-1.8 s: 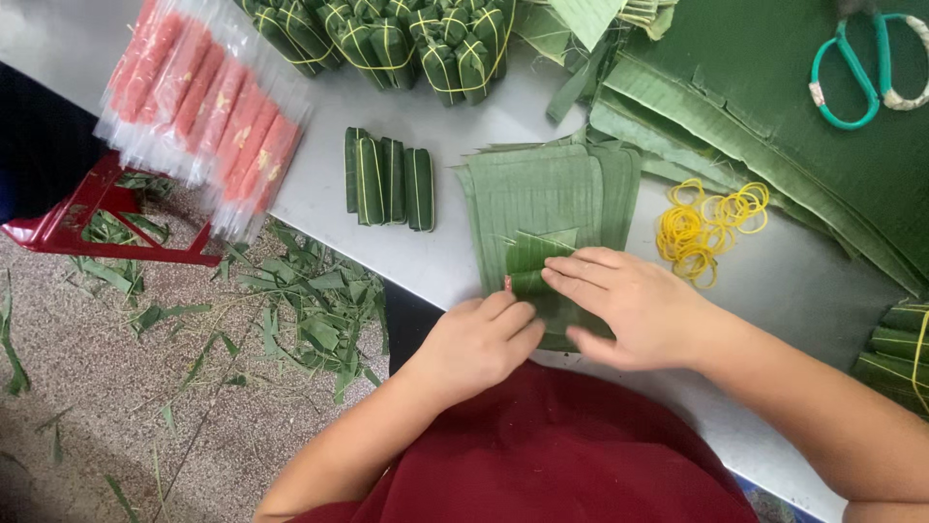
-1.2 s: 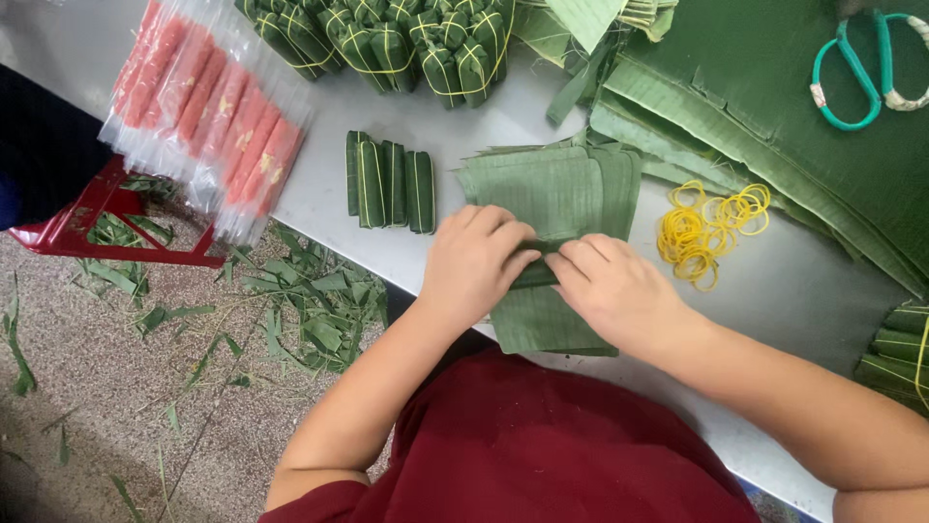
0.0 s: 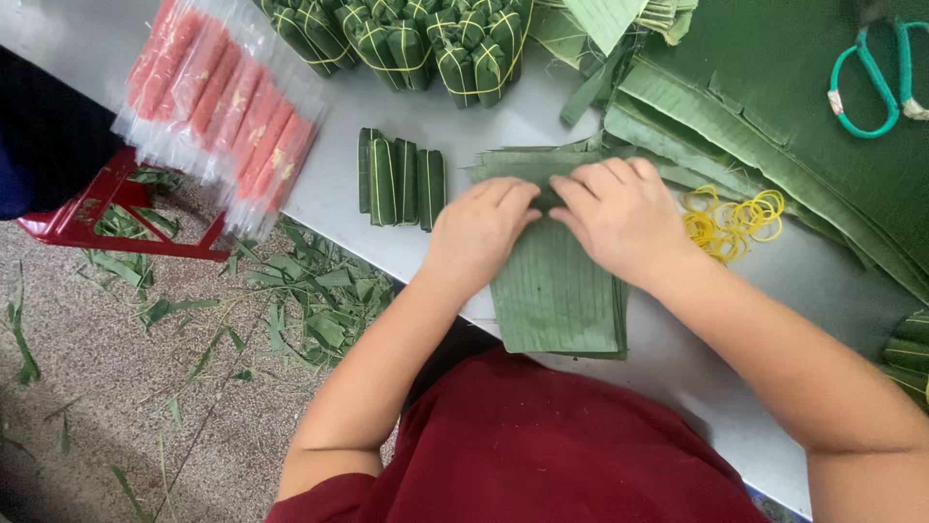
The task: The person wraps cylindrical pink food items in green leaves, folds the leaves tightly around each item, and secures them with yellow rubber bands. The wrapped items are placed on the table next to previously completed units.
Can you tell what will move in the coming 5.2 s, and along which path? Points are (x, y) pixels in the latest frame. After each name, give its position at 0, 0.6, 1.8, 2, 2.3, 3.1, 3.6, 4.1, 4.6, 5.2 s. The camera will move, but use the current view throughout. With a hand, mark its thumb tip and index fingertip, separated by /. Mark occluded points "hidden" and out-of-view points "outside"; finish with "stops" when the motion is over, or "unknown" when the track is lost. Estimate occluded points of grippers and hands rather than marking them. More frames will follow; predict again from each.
banana leaf wrapped roll: (546, 198) (529, 191) (563, 305) (544, 301) (567, 355) (582, 335) (603, 342) (587, 342) (546, 347) (550, 298)
yellow rubber band: hidden hidden hidden hidden hidden hidden hidden (710, 197) (589, 301) (533, 301)
left hand: (536, 218)/(531, 190) (537, 208)/(519, 160) (553, 370)/(543, 241) (558, 358)/(536, 256) (551, 362)/(573, 293) (568, 383)/(580, 282) (598, 386)/(597, 288) (591, 395)/(571, 284) (544, 433)/(562, 277) (535, 335)/(557, 247)
right hand: (557, 215)/(555, 181) (556, 208)/(555, 167) (578, 360)/(566, 270) (567, 335)/(551, 271) (556, 371)/(544, 330) (597, 288)/(569, 286) (616, 295)/(599, 294) (718, 193)/(720, 188) (613, 286)/(602, 300) (556, 366)/(563, 354)

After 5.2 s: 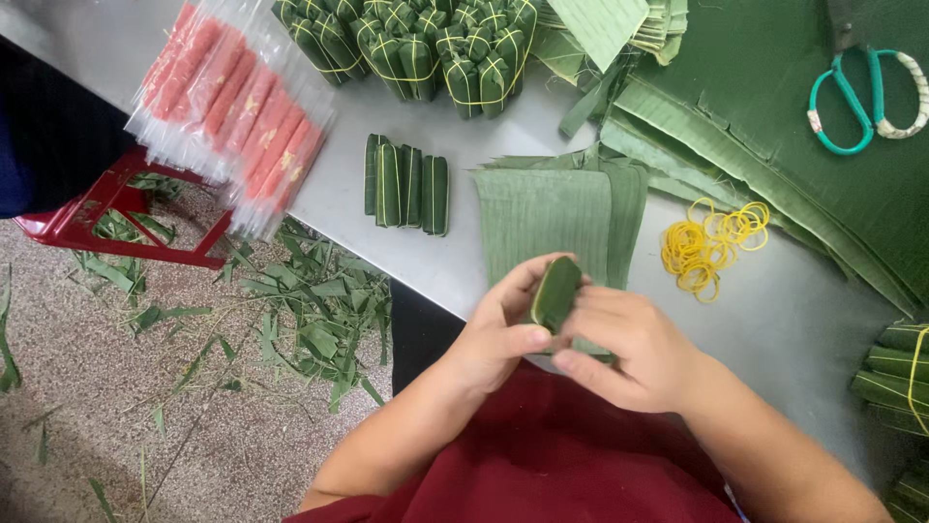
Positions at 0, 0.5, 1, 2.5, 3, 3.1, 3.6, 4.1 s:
banana leaf wrapped roll: (555, 296) (566, 339) (557, 317) (420, 200) stops
yellow rubber band: (539, 298) (590, 292) (580, 324) hidden hidden hidden hidden hidden
narrow banana leaf strip: hidden hidden hidden (348, 189) (379, 177) (444, 297) (427, 143) (559, 172)
wide banana leaf piece: hidden hidden hidden hidden hidden (416, 151) (517, 248) (550, 263)
left hand: (542, 328)/(561, 249) (581, 368)/(529, 300) (563, 375)/(564, 252) (404, 258)/(434, 219) (340, 226)/(427, 192) (338, 228)/(412, 191) (472, 255)/(483, 238) (535, 271)/(543, 236)
right hand: (561, 361)/(567, 349) (584, 303)/(567, 247) (579, 317)/(552, 285) unknown

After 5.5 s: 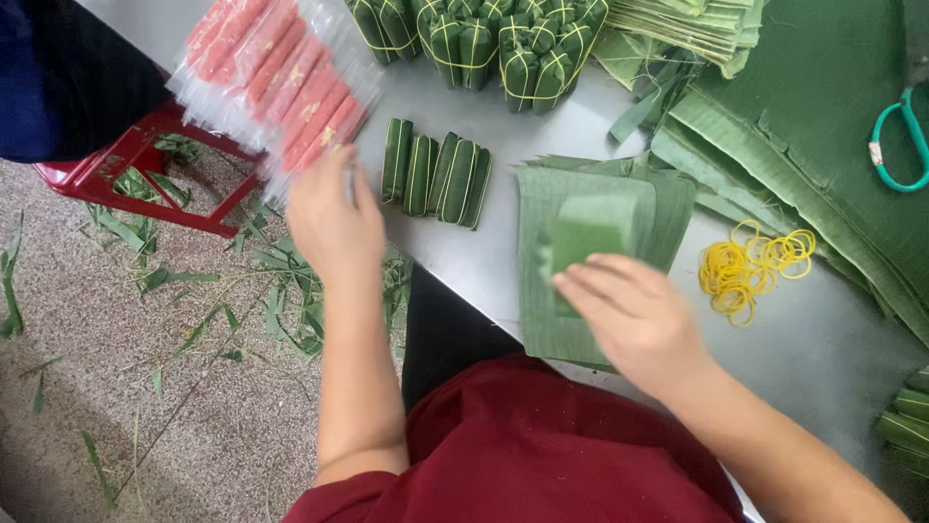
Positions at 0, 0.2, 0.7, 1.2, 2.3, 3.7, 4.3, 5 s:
banana leaf wrapped roll: (549, 269) (549, 269) (549, 269) (549, 269) (549, 269) (588, 265) (589, 245) (586, 268)
pink sausage in plastic: (337, 138) (332, 126) (465, 244) (577, 299) hidden hidden hidden hidden
narrow banana leaf strip: (585, 247) (576, 261) (574, 268) (586, 268) (580, 258) hidden hidden hidden
left hand: (360, 167)/(351, 148) (337, 149)/(321, 136) (495, 263)/(493, 223) (539, 291)/(532, 302) (573, 294)/(572, 271) (575, 307)/(575, 279) (571, 262)/(564, 240) (583, 287)/(578, 237)
right hand: (591, 304)/(564, 277) (574, 321)/(548, 295) (564, 326)/(565, 267) (615, 302)/(618, 332) (594, 295)/(600, 268) (593, 303)/(592, 270) (593, 260)/(597, 233) (616, 277)/(613, 214)

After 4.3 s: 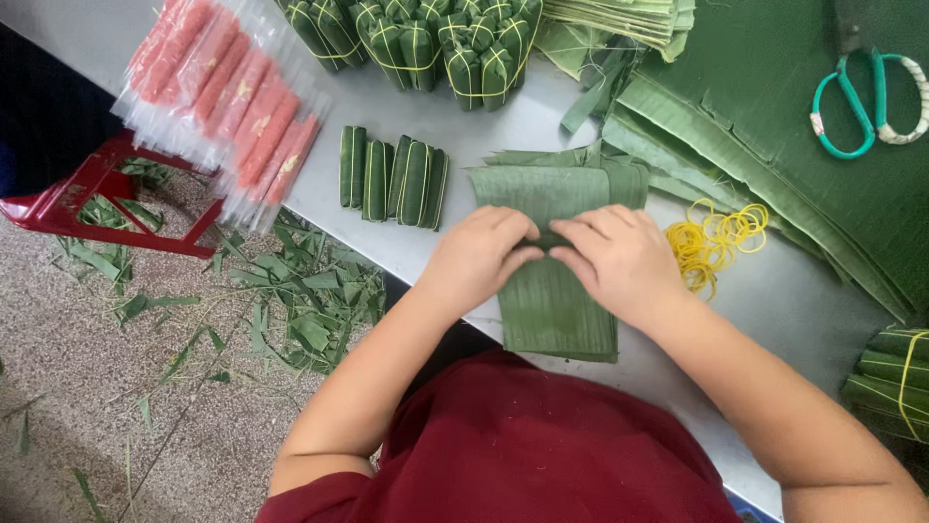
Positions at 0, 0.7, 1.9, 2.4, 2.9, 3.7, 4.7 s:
banana leaf wrapped roll: (547, 240) (542, 265) (563, 270) (556, 278) (568, 271) hidden (573, 291)
left hand: (537, 258)/(528, 237) (547, 282)/(538, 233) (575, 303)/(555, 223) (576, 300)/(557, 213) (579, 304)/(573, 233) (569, 322)/(590, 276) (590, 336)/(561, 236)
right hand: (557, 254)/(559, 227) (579, 269)/(572, 207) (556, 386)/(550, 356) (561, 348)/(562, 254) (587, 303)/(578, 247) (564, 342)/(576, 300) (661, 225)/(654, 206)

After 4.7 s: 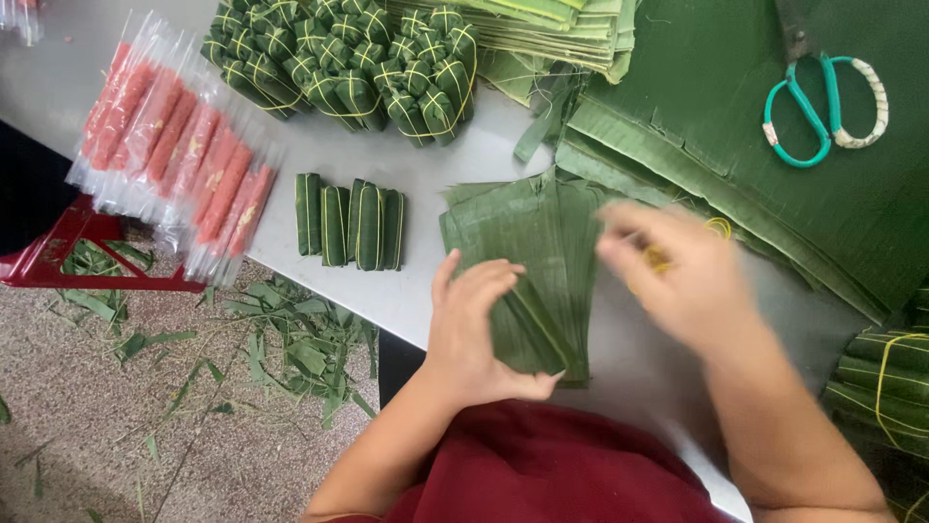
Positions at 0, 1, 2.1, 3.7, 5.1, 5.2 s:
banana leaf wrapped roll: (534, 325) (558, 360) (499, 340) hidden hidden hidden
yellow rubber band: (655, 257) (578, 291) (553, 323) hidden hidden hidden
narrow banana leaf strip: hidden hidden hidden hidden (248, 197) (356, 187)
wide banana leaf piece: hidden hidden hidden (347, 5) (804, 87) (687, 145)
left hand: (555, 370)/(511, 280) (550, 397)/(533, 295) (547, 361)/(462, 292) (280, 262)/(334, 203) (349, 239)/(351, 223) (398, 233)/(406, 207)
right hand: (615, 253)/(609, 233) (584, 292)/(580, 307) (543, 352)/(508, 316) (566, 27)/(545, 21) (836, 105)/(767, 152) (706, 166)/(674, 163)

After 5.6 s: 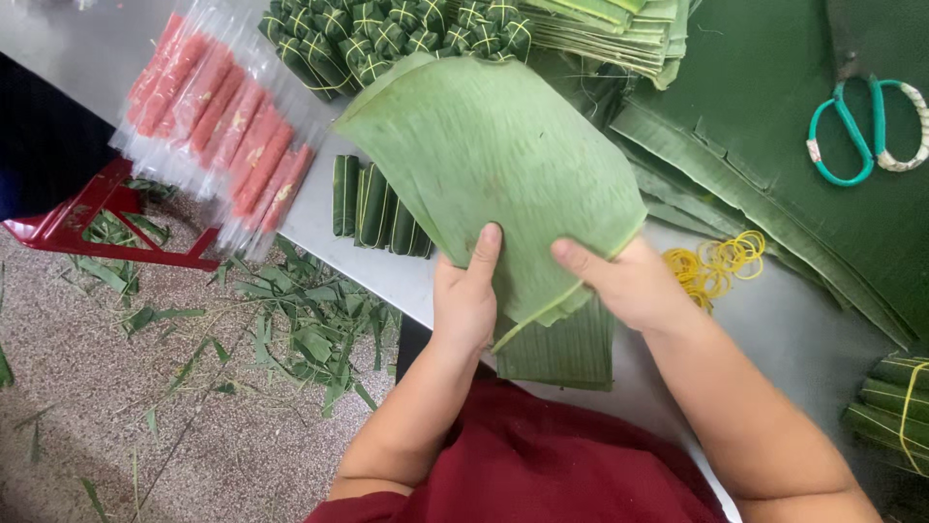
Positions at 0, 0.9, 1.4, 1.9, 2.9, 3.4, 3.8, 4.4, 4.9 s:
narrow banana leaf strip: (380, 138) (448, 142) (315, 168) (401, 260) (391, 222) (525, 274) (563, 228) (526, 352) (546, 325)
wide banana leaf piece: (508, 182) (572, 184) (429, 210) (270, 213) (738, 59) (735, 92) stops
left hand: (489, 230)/(497, 204) (515, 248)/(527, 222) (457, 233)/(457, 207) (337, 230)/(341, 203) (410, 256)/(418, 223) (512, 307)/(554, 306) (546, 298)/(570, 282) (541, 317)/(552, 295) (548, 318)/(549, 284)
right hand: (556, 248)/(546, 212) (570, 277)/(570, 253) (519, 306)/(507, 291) unknown

